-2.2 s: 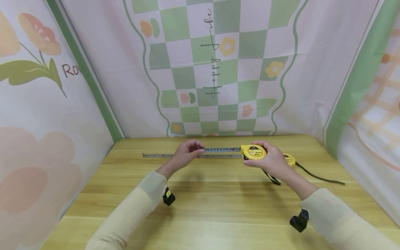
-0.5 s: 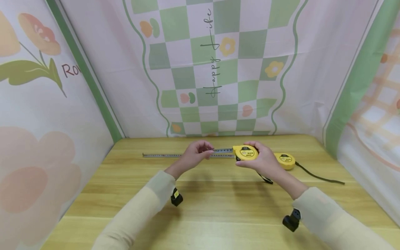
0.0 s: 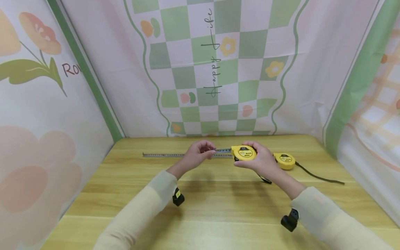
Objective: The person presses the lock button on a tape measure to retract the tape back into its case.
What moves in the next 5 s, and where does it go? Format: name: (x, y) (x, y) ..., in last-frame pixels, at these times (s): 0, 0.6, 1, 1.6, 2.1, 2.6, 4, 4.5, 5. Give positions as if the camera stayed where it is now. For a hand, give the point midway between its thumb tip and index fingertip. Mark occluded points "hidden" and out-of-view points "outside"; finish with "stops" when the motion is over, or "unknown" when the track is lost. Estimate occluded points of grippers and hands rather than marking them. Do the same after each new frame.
yellow tape measure with black strap: (244, 153) (242, 154) (240, 154) (239, 154) (237, 155) (237, 155) (234, 157) (231, 160) (229, 163)
left hand: (224, 151) (227, 152) (228, 152) (231, 152) (232, 152) (232, 152) (233, 156) (234, 161) (232, 164)

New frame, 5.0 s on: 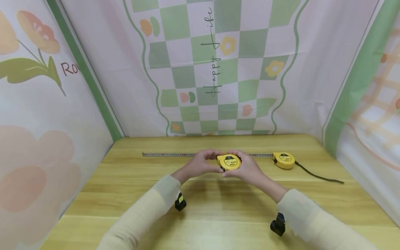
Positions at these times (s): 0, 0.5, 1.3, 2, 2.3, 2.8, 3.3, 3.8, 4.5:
yellow tape measure with black strap: (229, 162) (228, 166) (226, 171) (225, 176) (225, 177) (224, 179) stops
left hand: (232, 163) (231, 168) (229, 173) (228, 176) (228, 178) (228, 180) (228, 180) (228, 180) (226, 176)
right hand: (233, 163) (232, 167) (232, 172) (231, 176) (231, 178) (230, 180) (230, 181) (230, 180) (234, 176)

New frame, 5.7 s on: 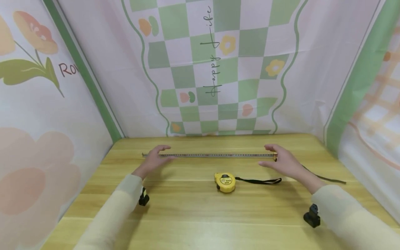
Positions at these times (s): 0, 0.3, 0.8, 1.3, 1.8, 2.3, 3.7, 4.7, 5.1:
yellow tape measure with black strap: (280, 158) (280, 158) (280, 158) (282, 158) (282, 158) (280, 158) (279, 157) (287, 149) (290, 146)
left hand: (181, 152) (168, 150) (155, 150) (151, 153) (153, 154) (153, 155) (152, 156) (153, 151) (153, 149)
right hand: (270, 153) (278, 152) (285, 154) (285, 156) (285, 157) (284, 158) (284, 156) (292, 148) (295, 146)

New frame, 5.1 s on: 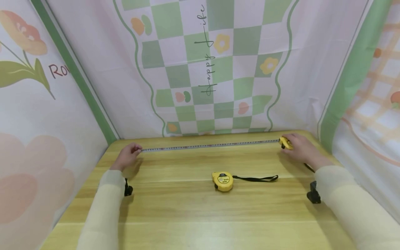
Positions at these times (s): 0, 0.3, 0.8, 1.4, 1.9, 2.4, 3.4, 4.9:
yellow tape measure with black strap: (286, 143) (288, 141) (293, 138) (295, 136) (295, 136) (293, 136) (295, 134) (298, 134)
left hand: (149, 150) (149, 148) (150, 145) (149, 142) (148, 142) (148, 142) (148, 143) (151, 141)
right hand: (290, 143) (291, 141) (295, 138) (296, 140) (297, 143) (297, 142) (299, 135) (303, 134)

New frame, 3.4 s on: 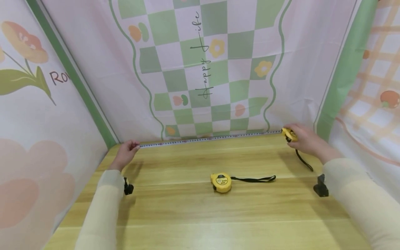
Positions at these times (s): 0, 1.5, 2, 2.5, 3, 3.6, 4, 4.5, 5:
left hand: (147, 146) (150, 144) (151, 143) (150, 143) (152, 142) (154, 141) (154, 141) stops

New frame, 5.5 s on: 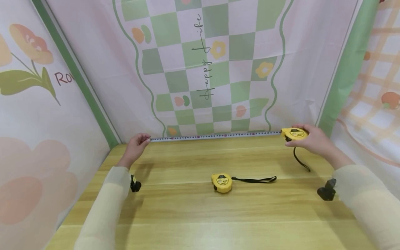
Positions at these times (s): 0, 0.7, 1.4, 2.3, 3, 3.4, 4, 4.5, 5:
yellow tape measure with black strap: (294, 134) (292, 133) (289, 133) (285, 133) (284, 133) (283, 132) (281, 133) (280, 133) (277, 134)
left hand: (158, 139) (161, 139) (165, 139) (169, 138) (170, 137) (172, 136) (174, 137) (176, 137) (179, 137)
right hand: (297, 135) (295, 133) (292, 133) (289, 133) (287, 133) (287, 132) (284, 132) (283, 133) (280, 134)

